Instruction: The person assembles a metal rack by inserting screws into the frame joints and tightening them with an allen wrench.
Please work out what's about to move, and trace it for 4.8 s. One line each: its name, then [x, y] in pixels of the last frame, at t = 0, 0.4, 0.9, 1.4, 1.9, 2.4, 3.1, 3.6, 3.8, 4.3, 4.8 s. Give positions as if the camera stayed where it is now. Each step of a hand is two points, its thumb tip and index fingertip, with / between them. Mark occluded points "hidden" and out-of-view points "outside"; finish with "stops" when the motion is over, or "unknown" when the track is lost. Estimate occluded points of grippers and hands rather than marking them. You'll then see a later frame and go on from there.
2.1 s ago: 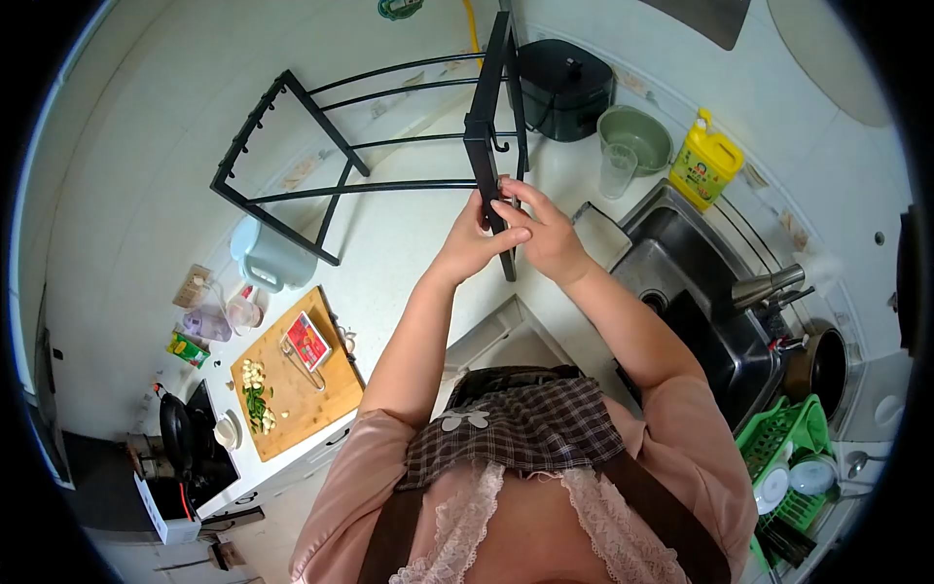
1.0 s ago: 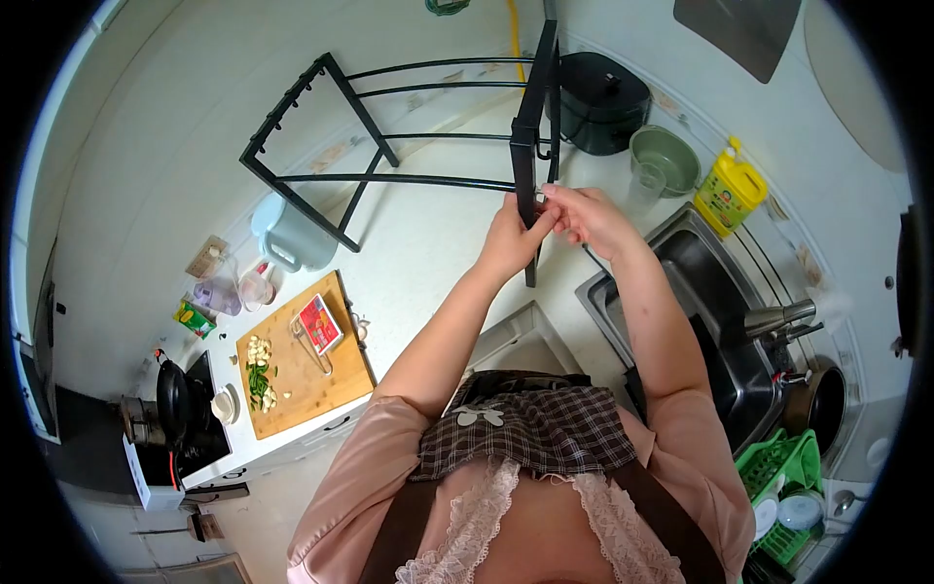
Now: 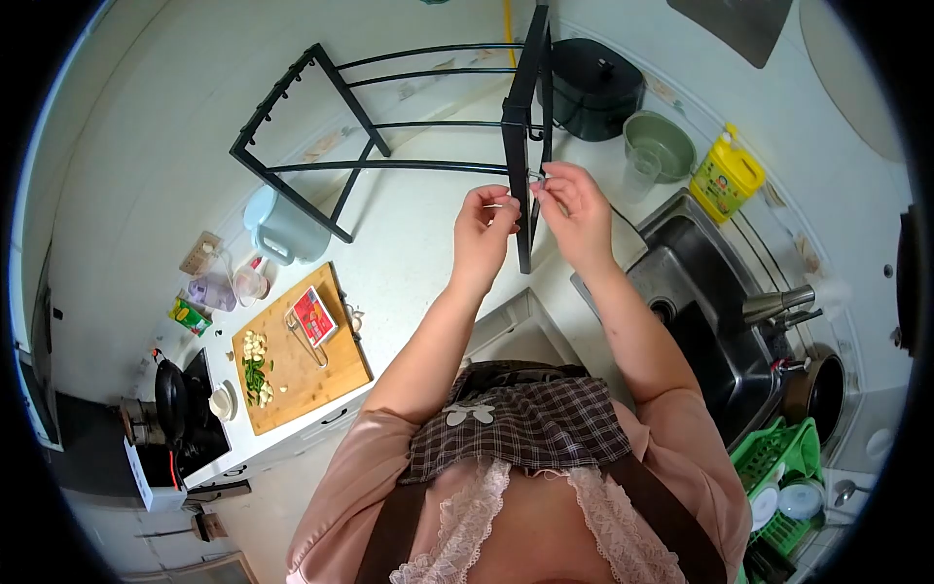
left hand: [516, 204]/[508, 192] [516, 203]/[507, 189] [513, 195]/[508, 179] [523, 209]/[506, 196] [486, 167]/[497, 181] stops
right hand: [541, 194]/[542, 184] [546, 176]/[547, 169] [548, 175]/[544, 170] [543, 193]/[542, 182] [551, 175]/[544, 166] [543, 189]/[539, 174] [549, 160]/[536, 164] [544, 196]/[540, 190] [546, 180]/[547, 174] [547, 184]/[541, 172] [553, 180]/[551, 164]

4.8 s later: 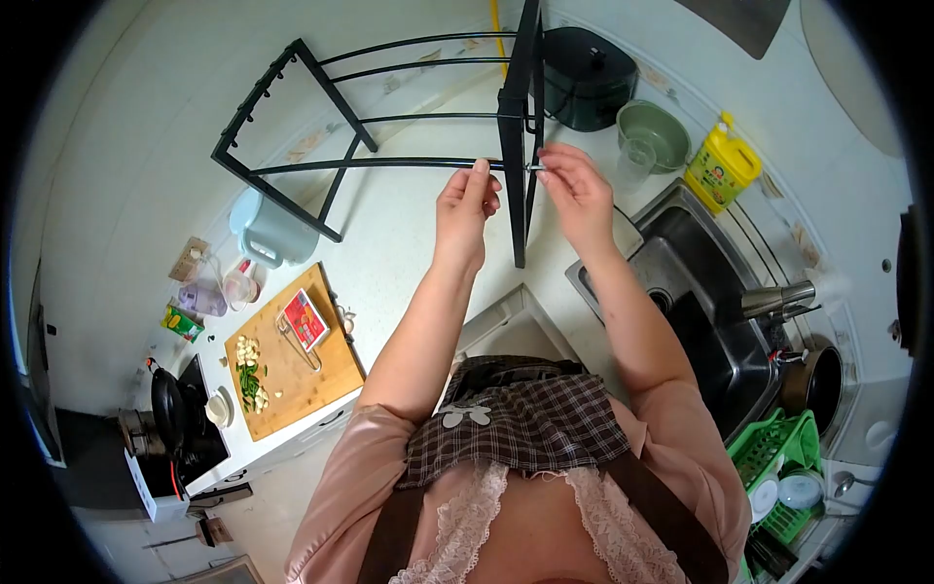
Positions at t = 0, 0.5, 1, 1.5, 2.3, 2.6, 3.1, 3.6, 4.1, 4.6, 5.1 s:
silver allen wrench: [539, 165] [545, 151] [542, 172] [542, 163] [550, 142] [540, 169] [543, 166] [542, 156] [551, 184] [554, 189] [556, 166]
right hand: [548, 176]/[546, 159] [550, 166]/[547, 150] [544, 182]/[541, 170] [539, 180]/[541, 156] [550, 150]/[539, 145] [547, 179]/[542, 164] [547, 176]/[542, 163] [550, 161]/[549, 148] [554, 181]/[550, 173] [540, 174]/[552, 167] [563, 160]/[553, 158]

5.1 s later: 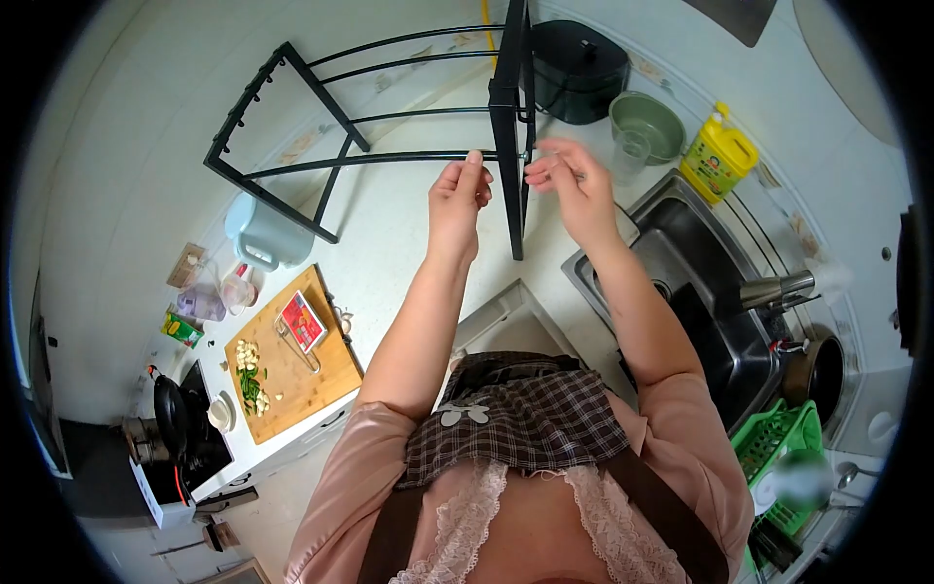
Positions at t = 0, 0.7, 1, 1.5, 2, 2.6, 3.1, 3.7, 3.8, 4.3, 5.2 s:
black metal rack: [401, 114] [401, 114] [401, 113] [401, 114] [403, 116] [408, 123] [408, 123] [408, 123] [408, 123] [381, 120] [267, 187]
silver allen wrench: [546, 161] [551, 173] [554, 169] [566, 166] [556, 249] hidden hidden hidden hidden [248, 211] [265, 289]
left hand: [474, 151]/[484, 172] [474, 154]/[482, 170] [474, 152]/[482, 173] [474, 153]/[484, 169] [473, 156]/[490, 156] [489, 242]/[493, 220] [393, 300]/[396, 277] [297, 242]/[299, 243] [268, 221]/[266, 223] [261, 212]/[259, 215] [266, 299]/[270, 290]
right hand: [552, 155]/[543, 153] [524, 161]/[526, 161] [522, 161]/[523, 169] [533, 163]/[536, 153] [561, 248]/[559, 247] [529, 270]/[523, 254] [392, 290]/[381, 266] [380, 270]/[392, 253] [440, 252]/[452, 250] [530, 166]/[544, 171] [287, 259]/[280, 240]

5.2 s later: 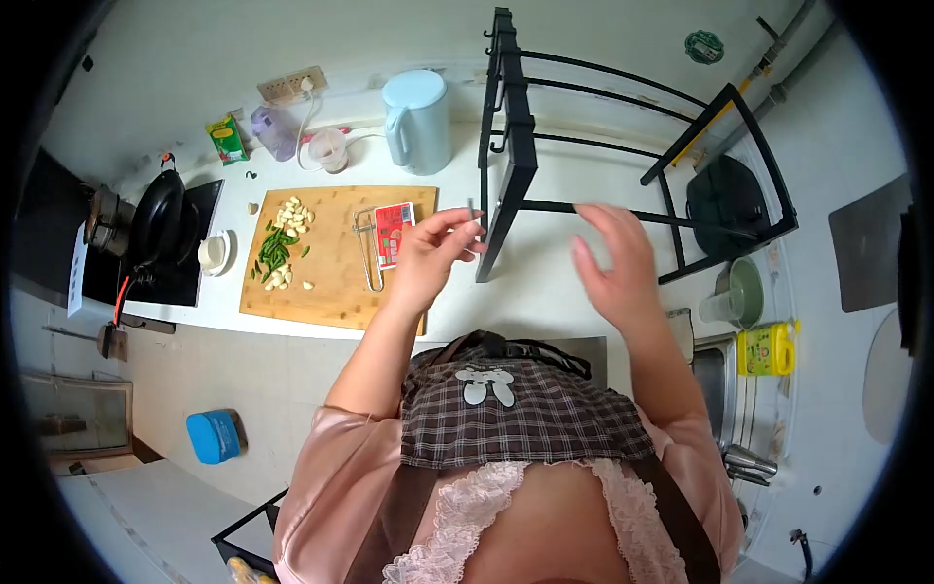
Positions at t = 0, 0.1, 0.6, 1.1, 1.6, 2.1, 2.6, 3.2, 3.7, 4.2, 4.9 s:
black metal rack: [613, 158] [613, 158] [587, 150] [584, 147] [590, 146] [590, 143] [587, 140] [592, 138] [591, 140] [587, 144] [585, 147]
silver allen wrench: [471, 215] [478, 218] [456, 195] [472, 188] [477, 189] [486, 206] [492, 212] [500, 221] [491, 229] [473, 222] [487, 204]
left hand: [470, 226]/[473, 217] [471, 228]/[475, 215] [458, 198]/[469, 195] [470, 187]/[483, 185] [477, 186]/[486, 192] [470, 192]/[480, 197] [470, 205]/[478, 208] [478, 217]/[490, 222] [495, 237]/[495, 222] [478, 220]/[478, 216] [481, 210]/[481, 207]
right hand: [577, 236]/[587, 214] [533, 218]/[546, 191] [508, 208]/[520, 196] stops

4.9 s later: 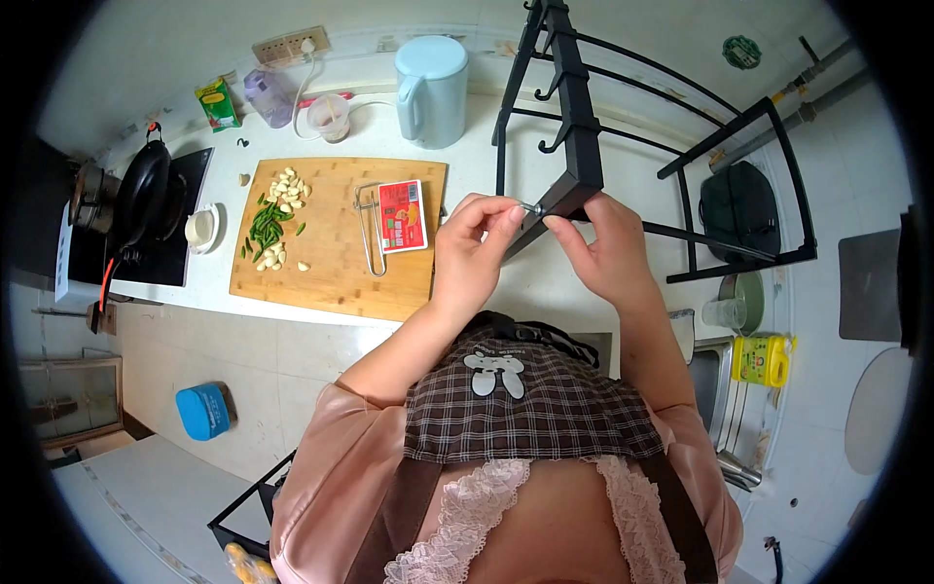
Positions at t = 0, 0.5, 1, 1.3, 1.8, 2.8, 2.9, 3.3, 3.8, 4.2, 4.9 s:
black metal rack: [639, 158] [640, 157] [644, 156] [646, 152] [650, 150] [649, 145] stops
silver allen wrench: [522, 207] [518, 246] [524, 245] [524, 237] [524, 231] [524, 243] [525, 242] [525, 246] [527, 247] [534, 211] [519, 206]
left hand: [516, 214]/[515, 209] [520, 212]/[520, 216] [528, 226]/[525, 221] [528, 253]/[522, 210] [534, 259]/[534, 208] [528, 270]/[535, 223] [530, 267]/[533, 221] [532, 257]/[524, 219] [537, 260]/[519, 221] [554, 232]/[542, 209] [508, 192]/[513, 189]

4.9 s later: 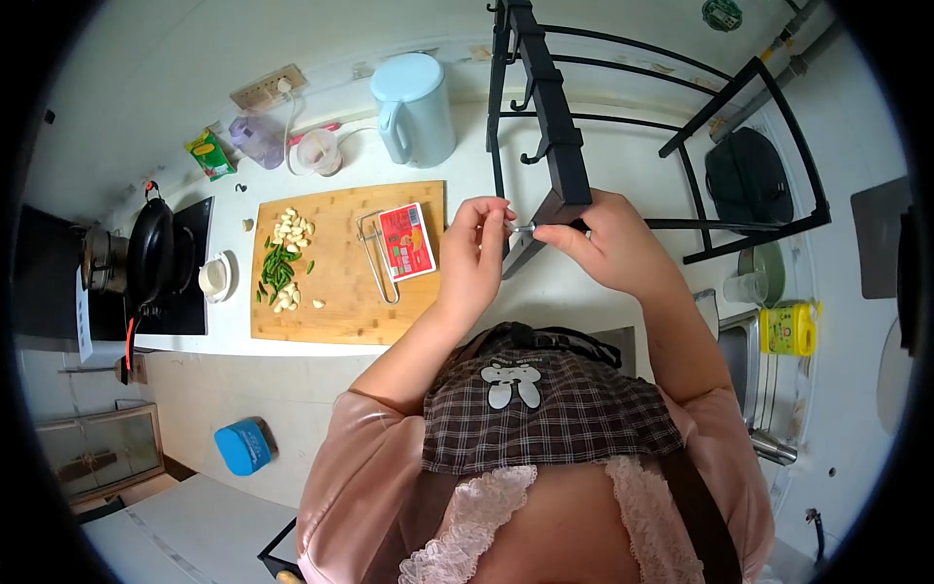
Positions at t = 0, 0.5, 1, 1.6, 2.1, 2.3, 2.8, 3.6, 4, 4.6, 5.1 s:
silver allen wrench: [512, 226] [520, 252] [510, 247] [498, 206] [503, 205] [504, 199] [507, 204] [521, 252] [514, 222] [483, 218] [502, 210]
left hand: [499, 214]/[504, 209] [530, 281]/[523, 253] [515, 226]/[523, 216] [506, 209]/[501, 207] [512, 197]/[505, 204] [518, 193]/[504, 202] [509, 197]/[511, 185] [518, 272]/[525, 243] [511, 228]/[513, 213] [486, 219]/[489, 206] [503, 216]/[503, 202]
right hand: [540, 235]/[545, 222] [538, 237]/[542, 222] [538, 234]/[541, 220] [545, 236]/[546, 224] [563, 242]/[556, 227] [558, 244]/[555, 229] [561, 241]/[557, 231] [565, 237]/[553, 220] [571, 238]/[562, 221] stops

